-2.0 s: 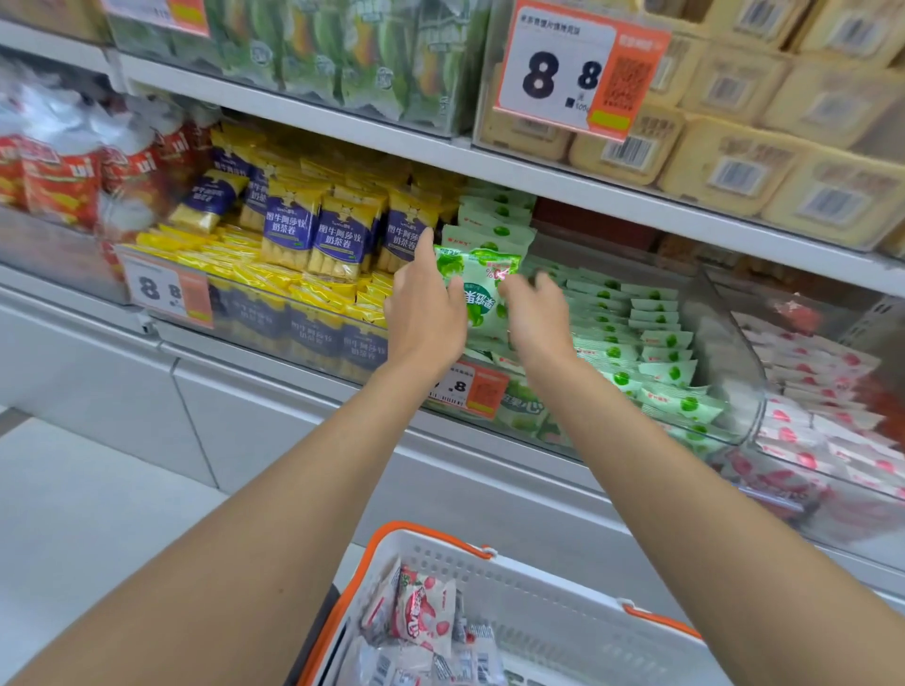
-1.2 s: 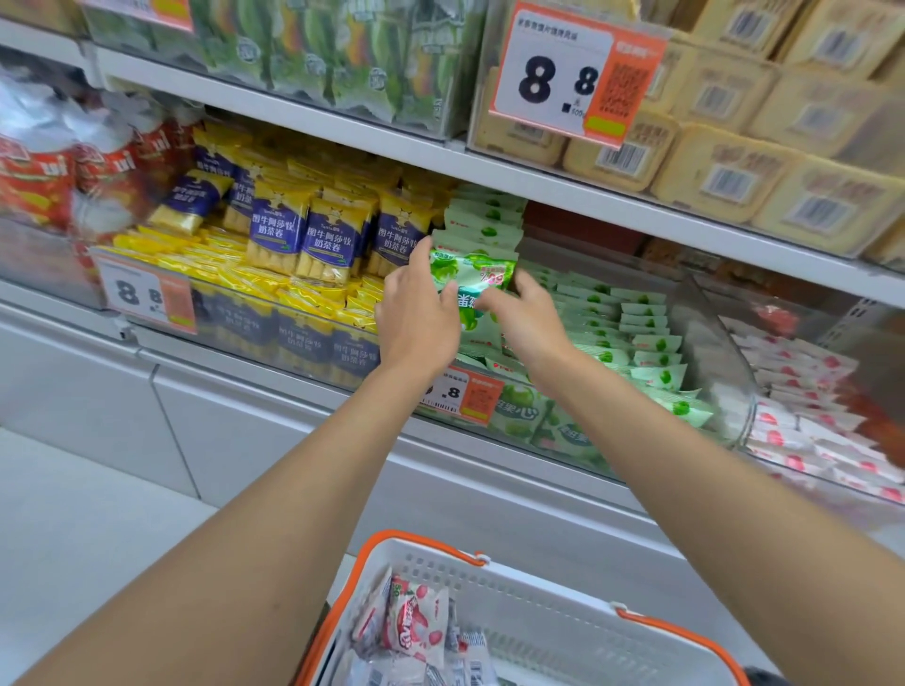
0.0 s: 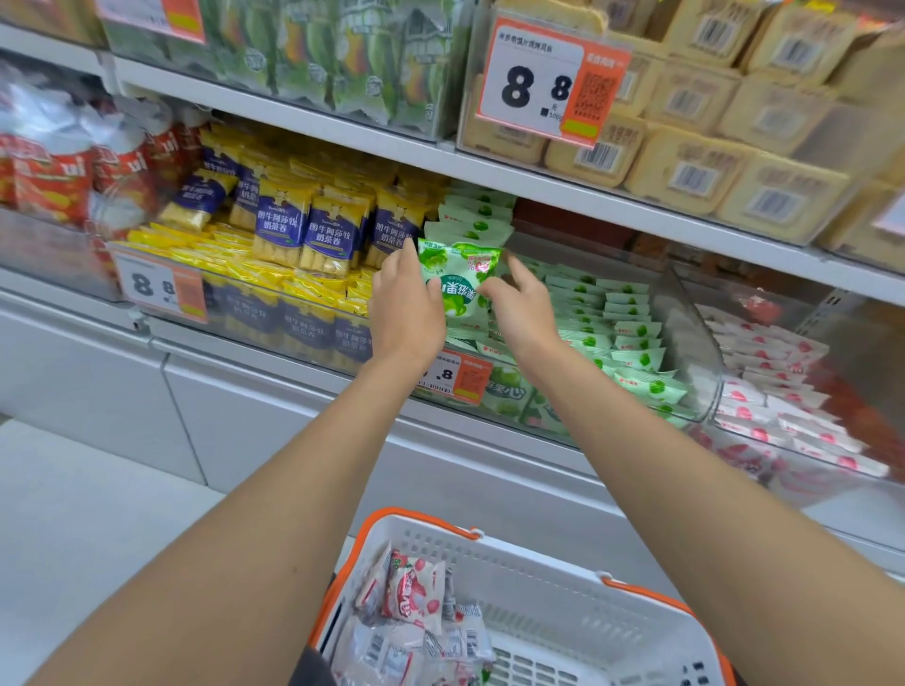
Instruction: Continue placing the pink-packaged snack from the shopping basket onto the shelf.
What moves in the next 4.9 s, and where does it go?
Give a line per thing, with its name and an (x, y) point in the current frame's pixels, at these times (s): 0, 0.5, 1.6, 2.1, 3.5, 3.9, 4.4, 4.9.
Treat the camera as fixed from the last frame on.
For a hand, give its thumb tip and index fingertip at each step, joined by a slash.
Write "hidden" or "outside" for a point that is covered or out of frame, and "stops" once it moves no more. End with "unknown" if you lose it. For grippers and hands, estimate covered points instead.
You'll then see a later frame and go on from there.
green snack packet: (457, 279) (446, 295) (446, 295) (446, 295) (446, 295) (451, 275) stops
green snack packet: hidden outside outside outside (577, 441) (606, 291) (540, 237) (541, 227)
left hand: (432, 274)/(404, 232) (465, 407)/(464, 413) (458, 615)/(460, 622) (436, 637)/(442, 646) (568, 435)/(553, 420) (484, 313)/(477, 329) (472, 313)/(466, 322) (474, 312)/(467, 322)
right hand: (487, 284)/(513, 252) (526, 431)/(511, 418) outside outside (582, 455)/(584, 427) (602, 303)/(621, 298) (545, 245)/(563, 232) (555, 228)/(565, 219)

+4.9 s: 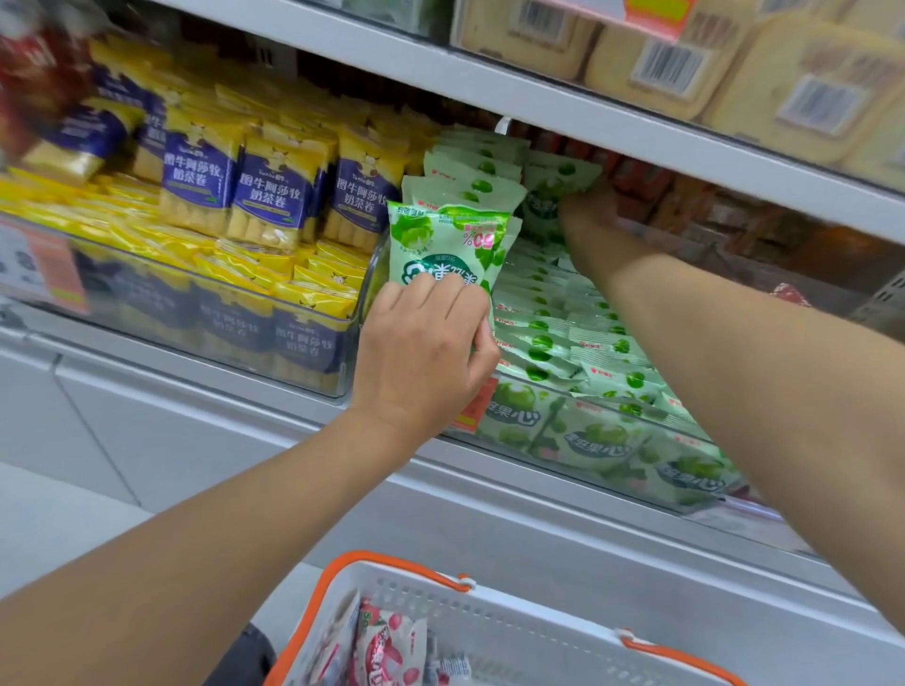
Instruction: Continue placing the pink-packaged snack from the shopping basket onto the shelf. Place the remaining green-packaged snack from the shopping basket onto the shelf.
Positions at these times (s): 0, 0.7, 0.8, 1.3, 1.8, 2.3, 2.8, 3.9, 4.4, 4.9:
green snack packet: (445, 257) (445, 257) (446, 256) (440, 254) (443, 267) (500, 205) (452, 263) (440, 280) stops
left hand: (472, 305)/(461, 317) (473, 306)/(462, 319) (473, 306)/(462, 319) (472, 311)/(466, 320) (425, 245)/(407, 221) (399, 214)/(383, 243) (411, 251)/(402, 254) (421, 669)/(415, 684) outside (615, 673)/outside
right hand: (572, 197)/(583, 188) (585, 198)/(590, 198) (566, 203)/(579, 199) (574, 223)/(579, 220) (483, 310)/(486, 276) (499, 243)/(521, 209) (467, 263)/(507, 242) outside outside (667, 631)/outside

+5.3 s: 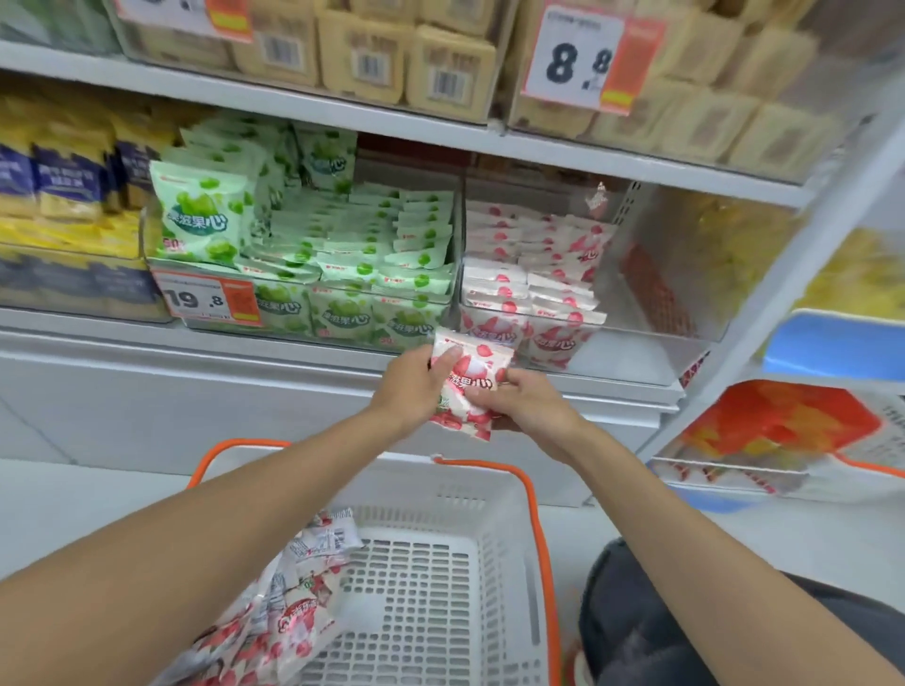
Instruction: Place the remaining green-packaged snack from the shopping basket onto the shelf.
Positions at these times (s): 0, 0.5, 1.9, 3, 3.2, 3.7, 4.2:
pink snack packet: (470, 383) (637, 245) (594, 246) stops
pink snack packet: hidden hidden hidden (295, 514) (288, 517) (469, 437) (508, 408)
left hand: (457, 347)/(448, 379) (543, 231)/(535, 239) (503, 313)/(503, 326) (272, 503)/(284, 492) (301, 488)/(306, 476) (448, 434)/(448, 430) (495, 359)/(480, 389)
right hand: (464, 398)/(469, 391) (631, 260)/(642, 260) (565, 322)/(557, 317) (445, 546)/(434, 553) (447, 535)/(437, 542) (468, 441)/(461, 442) (505, 423)/(497, 417)

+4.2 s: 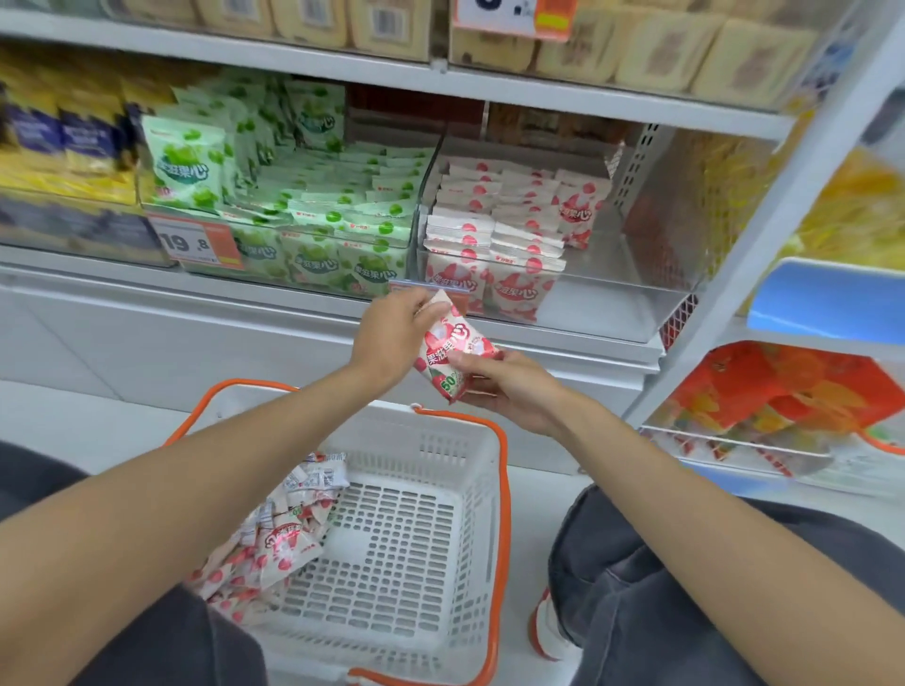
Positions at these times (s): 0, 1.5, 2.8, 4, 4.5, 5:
pink snack packet: (452, 347) (576, 215) (579, 208) stops
pink snack packet: (287, 545) hidden (290, 558) (447, 324) (619, 203) (577, 230)
left hand: (446, 301)/(428, 328) (520, 203)/(510, 224) (294, 544)/(330, 538) (427, 280)/(426, 327) (539, 199)/(514, 225) (527, 197)/(509, 233)
right hand: (448, 361)/(447, 357) (581, 238)/(592, 234) (412, 494)/(405, 497) (439, 351)/(443, 336) (602, 221)/(616, 214) (568, 238)/(580, 231)

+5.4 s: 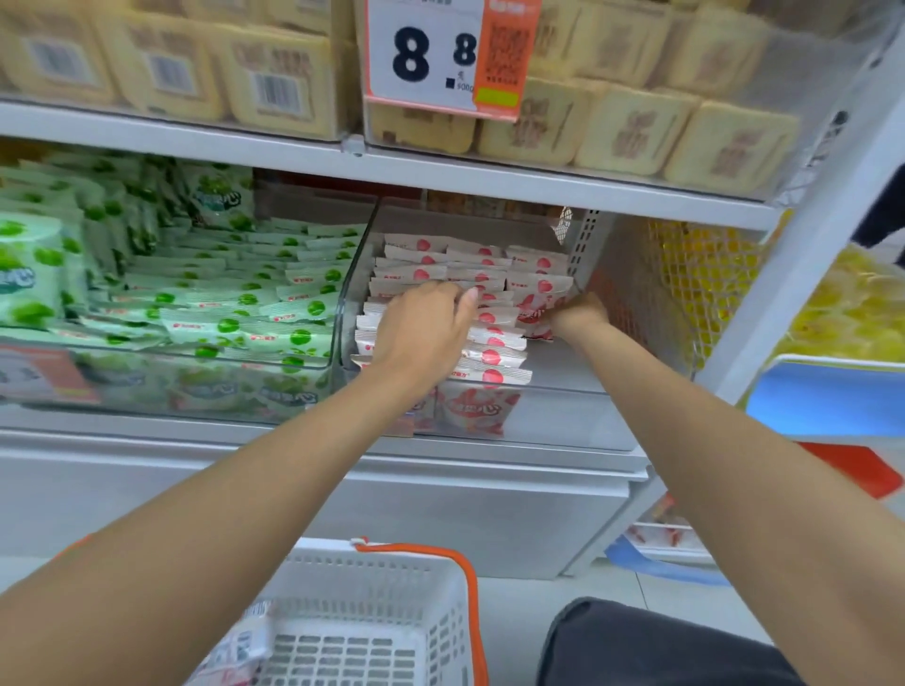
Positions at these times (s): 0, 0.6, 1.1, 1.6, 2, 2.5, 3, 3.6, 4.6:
pink snack packet: outside outside outside outside outside (303, 591) (360, 541) (401, 491) (544, 327)
left hand: (471, 287)/(457, 325) (292, 568)/(288, 590) outside/(146, 660) outside/(150, 654) (148, 663)/(144, 667) (274, 522)/(307, 573) (349, 445)/(360, 478) (335, 466)/(343, 477) (451, 315)/(443, 317)
right hand: (538, 303)/(556, 295) (353, 561)/(338, 561) outside (303, 685)/(292, 685) (314, 661)/(303, 657) (322, 570)/(320, 563) (377, 500)/(380, 540) (413, 490)/(428, 446) (540, 325)/(589, 295)

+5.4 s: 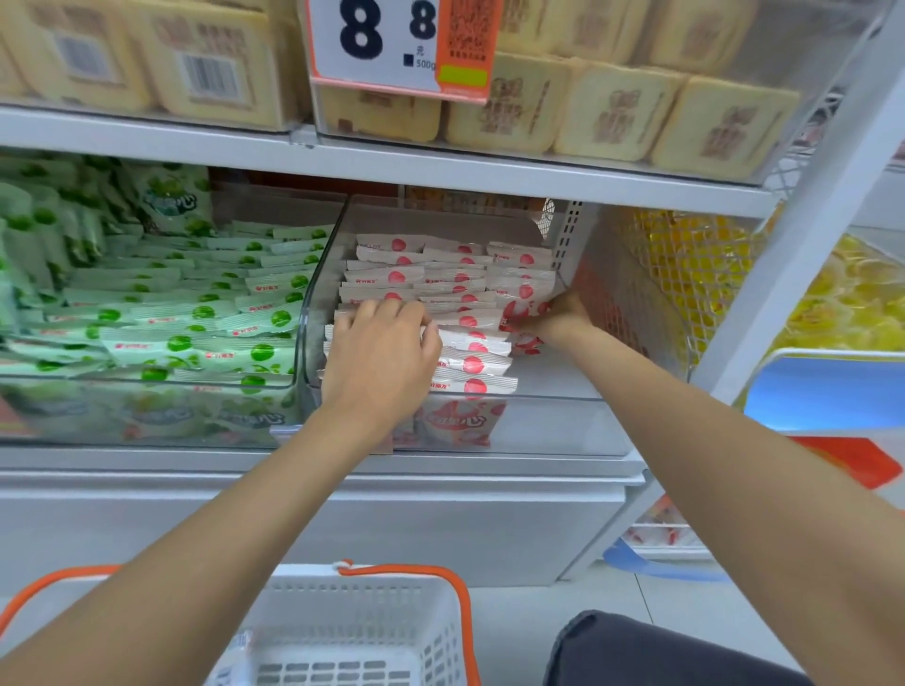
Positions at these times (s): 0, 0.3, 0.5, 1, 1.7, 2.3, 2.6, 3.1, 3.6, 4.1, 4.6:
pink snack packet: hidden hidden hidden hidden outside (279, 661) (297, 566) (337, 551) (589, 293) (532, 323) (529, 324)
left hand: (426, 321)/(423, 324) (422, 321)/(427, 328) (377, 415)/(384, 430) outside/(143, 675) outside (247, 626)/(253, 627) (257, 544)/(306, 580) (307, 584)/(314, 566) (459, 318)/(449, 289) (450, 337)/(436, 331) (451, 340)/(435, 329)
right hand: (509, 323)/(538, 311) (525, 295)/(541, 281) (455, 385)/(439, 380) outside outside/(341, 685) (349, 684)/(307, 588) (299, 601)/(317, 625) (363, 571)/(382, 478) (578, 319)/(591, 319) (523, 348)/(534, 330) (514, 348)/(527, 332)

